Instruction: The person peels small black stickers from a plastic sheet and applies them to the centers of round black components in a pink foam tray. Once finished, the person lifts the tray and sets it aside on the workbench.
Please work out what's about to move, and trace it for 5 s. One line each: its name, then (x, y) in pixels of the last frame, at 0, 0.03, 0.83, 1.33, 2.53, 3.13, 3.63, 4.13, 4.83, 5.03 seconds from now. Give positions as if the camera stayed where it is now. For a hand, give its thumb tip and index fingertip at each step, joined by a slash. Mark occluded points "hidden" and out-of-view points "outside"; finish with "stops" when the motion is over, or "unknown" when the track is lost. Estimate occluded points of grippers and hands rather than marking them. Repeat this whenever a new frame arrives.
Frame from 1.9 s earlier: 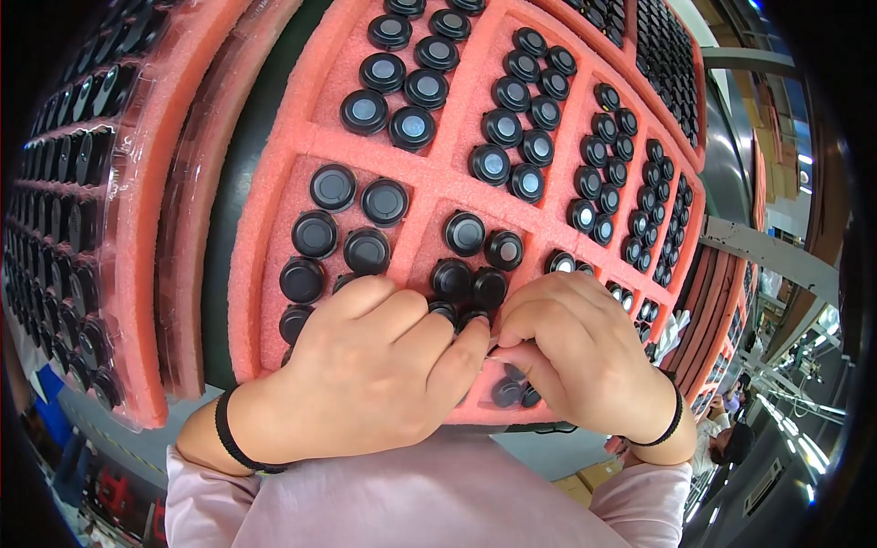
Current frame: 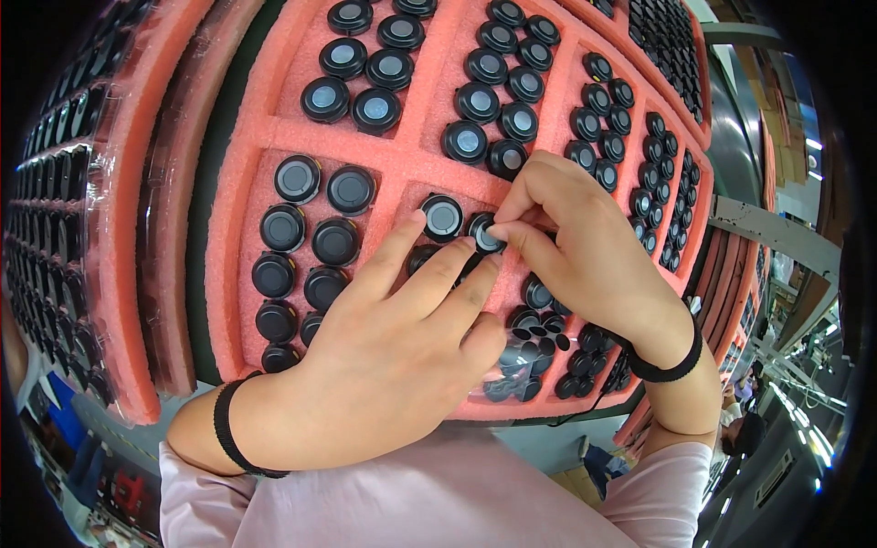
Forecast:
clear plastic sticker sheet: (526, 349) (527, 350) (521, 360) (520, 359) (564, 357) (565, 356) (568, 347) stops
small round black sticker: hidden hidden hidden (534, 332) (554, 248) (552, 249) (550, 241) stops
left hand: (469, 371)/(468, 332) (469, 370)/(469, 331) (471, 360)/(486, 319) (477, 365)/(495, 317) (513, 370)/(519, 340) (510, 371)/(518, 338) (517, 362)/(533, 326) (515, 358)/(556, 316) (519, 357)/(561, 315) (526, 356)/(566, 319)
right hand: (506, 226)/(514, 219) (508, 223)/(516, 216) (530, 349)/(547, 326) (527, 348)/(551, 327) (570, 246)/(576, 240) (563, 244)/(575, 237) (582, 339)/(595, 316) (572, 351)/(595, 327) (572, 351)/(606, 327) (577, 355)/(612, 330)

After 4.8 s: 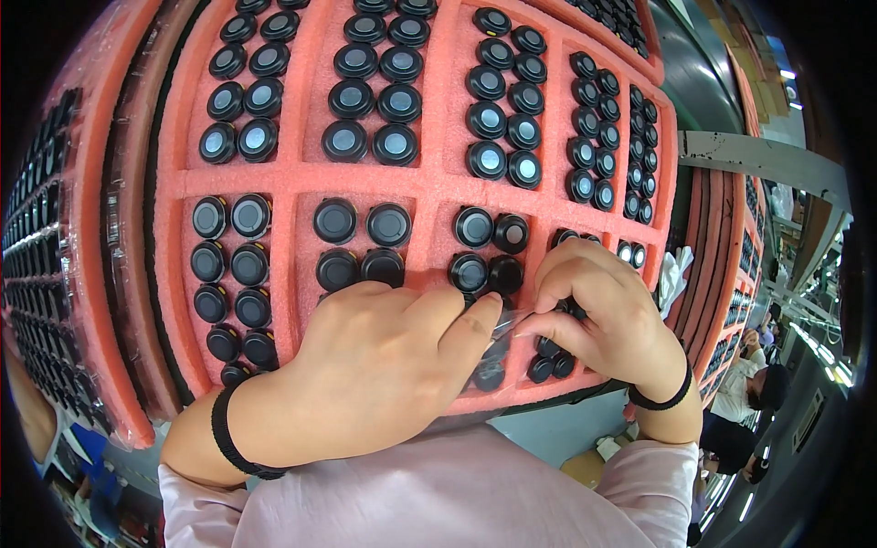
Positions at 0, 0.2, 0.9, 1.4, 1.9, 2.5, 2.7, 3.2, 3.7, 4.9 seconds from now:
clear plastic sticker sheet: (499, 340) (505, 340) (559, 354) (549, 335) (549, 336) (553, 329) (552, 322) (540, 333) (540, 329) hidden
small round black sticker: hidden (531, 324) (534, 249) (512, 231) (513, 232) (516, 222) stops
small round black sticker: hidden hidden hidden hidden hidden hidden hidden hidden (559, 334) (572, 237)
left hand: (453, 355)/(487, 304) (460, 353)/(492, 308) (484, 372)/(498, 335) (493, 344)/(493, 319) (491, 344)/(491, 317) (487, 347)/(502, 313) (482, 354)/(510, 307) (484, 351)/(512, 313) (490, 355)/(504, 315) unknown
right hand: (517, 340)/(547, 308) (523, 344)/(554, 311) (539, 266)/(552, 243) (529, 229)/(531, 219) (526, 229)/(531, 219) (568, 290)/(579, 270) (571, 341)/(582, 310) (545, 336)/(562, 320) (561, 339)/(577, 328) (579, 238)/(585, 233)

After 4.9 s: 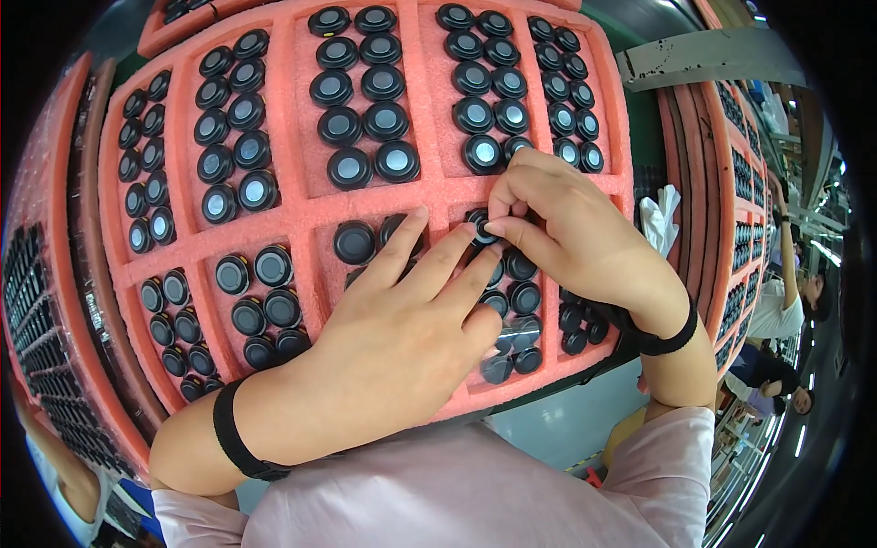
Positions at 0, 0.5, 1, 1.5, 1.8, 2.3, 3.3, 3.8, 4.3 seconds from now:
clear plastic sticker sheet: hidden (518, 342) (518, 364) (492, 438) (507, 441) (498, 466) (533, 408) (543, 326) (534, 319)
small round black sticker: hidden hidden hidden hidden hidden (488, 457) (539, 405) (545, 218) (515, 223)
right hand: (500, 224)/(507, 215) (500, 224)/(513, 216) (549, 346)/(554, 315) (551, 425)/(565, 390) (556, 436)/(570, 401) (506, 471)/(522, 469) (547, 413)/(574, 413) (559, 224)/(566, 217) (535, 221)/(540, 214)

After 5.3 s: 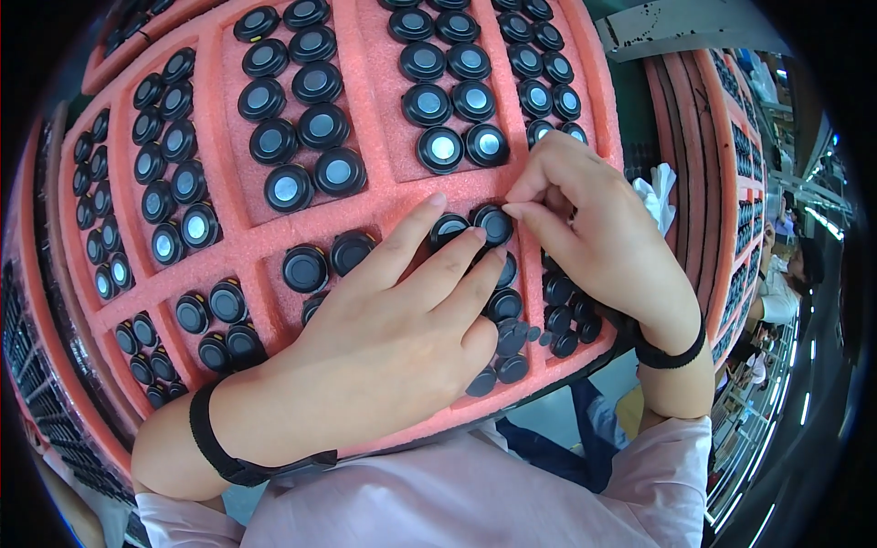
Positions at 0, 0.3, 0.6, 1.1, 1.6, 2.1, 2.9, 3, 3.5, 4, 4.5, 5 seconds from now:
clear plastic sticker sheet: (518, 336) (523, 347) (510, 351) (513, 354) (517, 353) (520, 355) (574, 333) (572, 329) (571, 328) (572, 333) (573, 323) (575, 312)
small round black sticker: hidden hidden hidden hidden hidden (514, 365) (551, 209) stops
left hand: (453, 352)/(438, 339) (474, 369)/(468, 337) (510, 389)/(510, 328) (484, 366)/(509, 322) (462, 372)/(502, 317) (473, 373)/(497, 325) (511, 317)/(515, 299) (506, 312)/(509, 295) (509, 314)/(507, 298) (507, 314)/(509, 298) (519, 320)/(521, 299) (534, 319)/(546, 294)
right hand: (516, 217)/(524, 208) (530, 335)/(544, 319) (543, 345)/(553, 345) (518, 363)/(534, 340) (511, 357)/(535, 341) (523, 363)/(545, 349) (568, 211)/(573, 201) (566, 211)/(571, 201) (565, 211)/(570, 201) (563, 208)/(573, 196) (580, 341)/(574, 307) (578, 326)/(595, 297)

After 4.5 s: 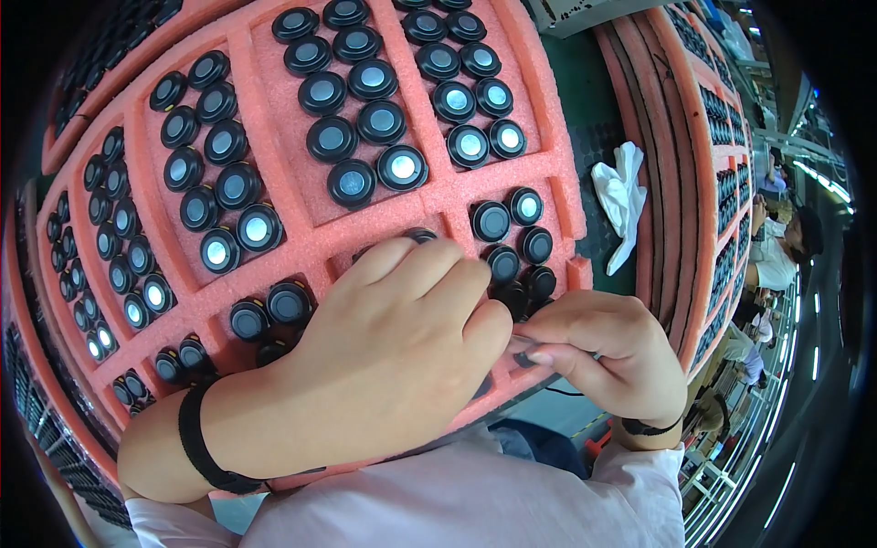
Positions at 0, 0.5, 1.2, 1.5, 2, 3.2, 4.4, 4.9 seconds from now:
clear plastic sticker sheet: (522, 349) (521, 340) (513, 336) (522, 339) (540, 327) (549, 323) (551, 321) (545, 338)
small round black sticker: hidden hidden hidden (523, 329) (545, 323) (527, 202) stops
left hand: (461, 352)/(461, 330) (476, 351)/(487, 323) (462, 352)/(483, 322) (467, 351)/(491, 319) (497, 338)/(510, 308) (484, 312)/(480, 301) (491, 304)/(494, 292) (489, 321)/(500, 293)
right hand: (531, 366)/(522, 331) (526, 353)/(540, 324) (517, 335)/(539, 324) (527, 344)/(547, 313) (548, 331)/(565, 311) (534, 208)/(544, 202) (523, 199)/(541, 188) (553, 182)/(554, 178)

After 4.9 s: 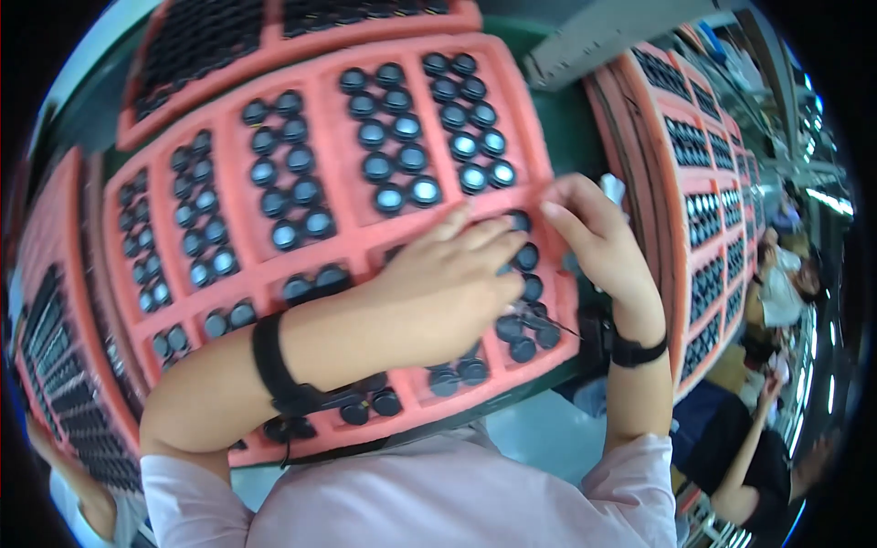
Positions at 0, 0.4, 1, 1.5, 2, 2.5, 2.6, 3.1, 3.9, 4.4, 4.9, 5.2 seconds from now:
pink foam tray of round black components: (307, 259) (307, 259) (333, 229) (337, 222) (344, 301) (358, 315) (361, 324) (385, 391) (383, 317) (391, 349) (424, 373) (439, 364)
clear plastic sticker sheet: (534, 322) (568, 498) (211, 471) (217, 469) (252, 499) (285, 528) (285, 533) outside outside outside (313, 544) outside
left hand: (491, 305)/(501, 286) (492, 492)/(500, 470) (212, 478)/(216, 474) (204, 462)/(215, 465) (232, 508)/(239, 508) (262, 533)/(268, 529) (264, 536)/(272, 532) outside outside outside outside outside
right hand: (543, 209)/(545, 207) (601, 304)/(603, 286) (596, 333)/(597, 315) (585, 333)/(589, 320) (580, 385)/(591, 364) (455, 476)/(429, 434) (457, 479)/(432, 438) (521, 487)/(491, 442) (596, 385)/(548, 358) (576, 325)/(540, 303) (601, 509)/(581, 502) (506, 526)/(481, 500)

